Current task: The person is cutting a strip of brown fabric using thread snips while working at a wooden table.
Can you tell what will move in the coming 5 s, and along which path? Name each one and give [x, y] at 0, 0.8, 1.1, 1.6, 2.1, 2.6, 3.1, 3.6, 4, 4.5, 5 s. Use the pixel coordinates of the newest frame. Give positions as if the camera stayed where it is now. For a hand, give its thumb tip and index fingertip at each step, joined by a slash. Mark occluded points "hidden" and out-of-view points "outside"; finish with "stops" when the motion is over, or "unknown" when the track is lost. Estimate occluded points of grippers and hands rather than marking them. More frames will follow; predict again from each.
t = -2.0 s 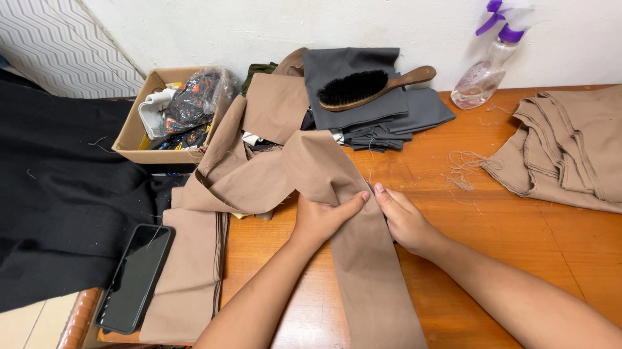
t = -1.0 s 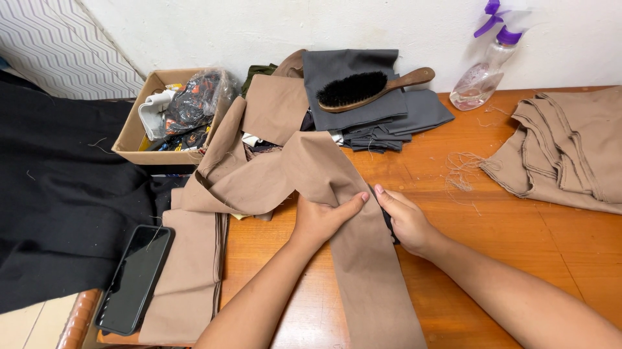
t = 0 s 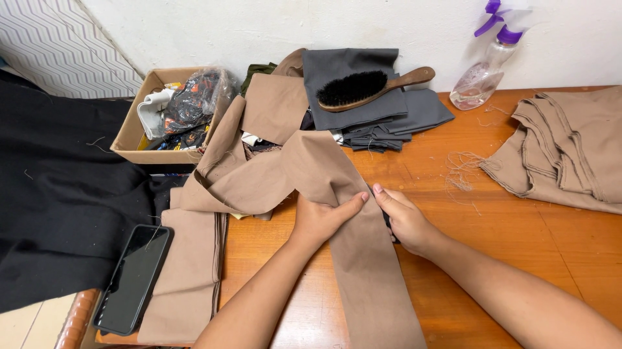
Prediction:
left hand: [370, 195]/[348, 181] [369, 196]/[345, 182] [368, 196]/[344, 181] [367, 196]/[344, 179] [367, 197]/[343, 180] [369, 198]/[342, 180] [368, 196]/[342, 179] [363, 192]/[339, 171] [369, 198]/[345, 172] [375, 201]/[351, 178] [376, 200]/[351, 178]
right hand: [378, 185]/[358, 209] [374, 185]/[357, 209] [375, 184]/[356, 208] [375, 186]/[359, 210] [373, 184]/[349, 203] [375, 186]/[359, 212] [373, 185]/[355, 209] [375, 180]/[356, 205] [380, 182]/[374, 210] [377, 180]/[361, 203] [381, 182]/[354, 196]

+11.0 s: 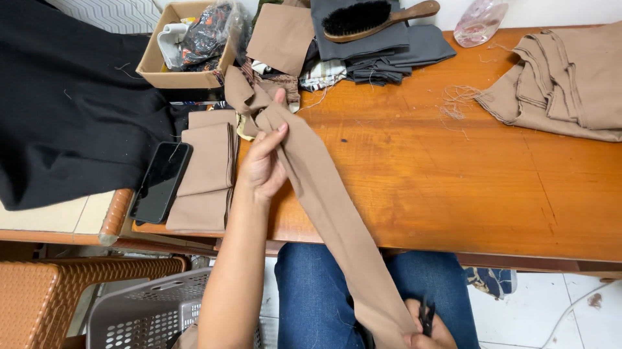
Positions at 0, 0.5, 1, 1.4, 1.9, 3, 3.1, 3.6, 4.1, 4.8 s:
long brown fabric strip: [313, 174] [331, 200] [340, 202] [334, 185] [328, 184] [334, 188] [334, 188] [321, 189] [330, 186] [326, 192]
black thread snips: [427, 318] [424, 305] [413, 315] [423, 261] [405, 279] [411, 285] [413, 283] [399, 272] [392, 271] [392, 281]
left hand: [285, 128]/[281, 92] [329, 274]/[327, 292] [336, 243]/[347, 229] [298, 167]/[320, 159] [360, 249]/[357, 230] [347, 239]/[354, 233] [336, 231]/[351, 224] [348, 258]/[346, 232] [358, 252]/[340, 222] [358, 261]/[355, 245]
right hand: [405, 338]/[422, 329] [403, 321]/[419, 321] [385, 329]/[408, 325] [384, 262]/[414, 271] [373, 280]/[398, 286] [378, 283]/[405, 291] [379, 281]/[406, 291] [368, 279]/[394, 281] [363, 276]/[386, 279] [395, 262]/[372, 273]

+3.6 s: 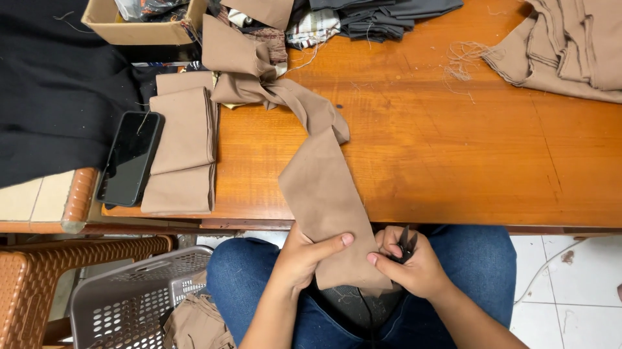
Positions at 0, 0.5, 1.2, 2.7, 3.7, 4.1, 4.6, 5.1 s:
black thread snips: [403, 248] [395, 246] [397, 258] [389, 243] [382, 250] stops
left hand: [351, 237]/[346, 208] [361, 230]/[339, 197] [361, 239]/[357, 222] [363, 234]/[351, 213] [365, 229]/[351, 207] stops
right hand: [370, 256]/[399, 258] [364, 252]/[390, 256] [400, 238]/[374, 250] [385, 247]/[378, 255] [382, 233]/[380, 277] stops

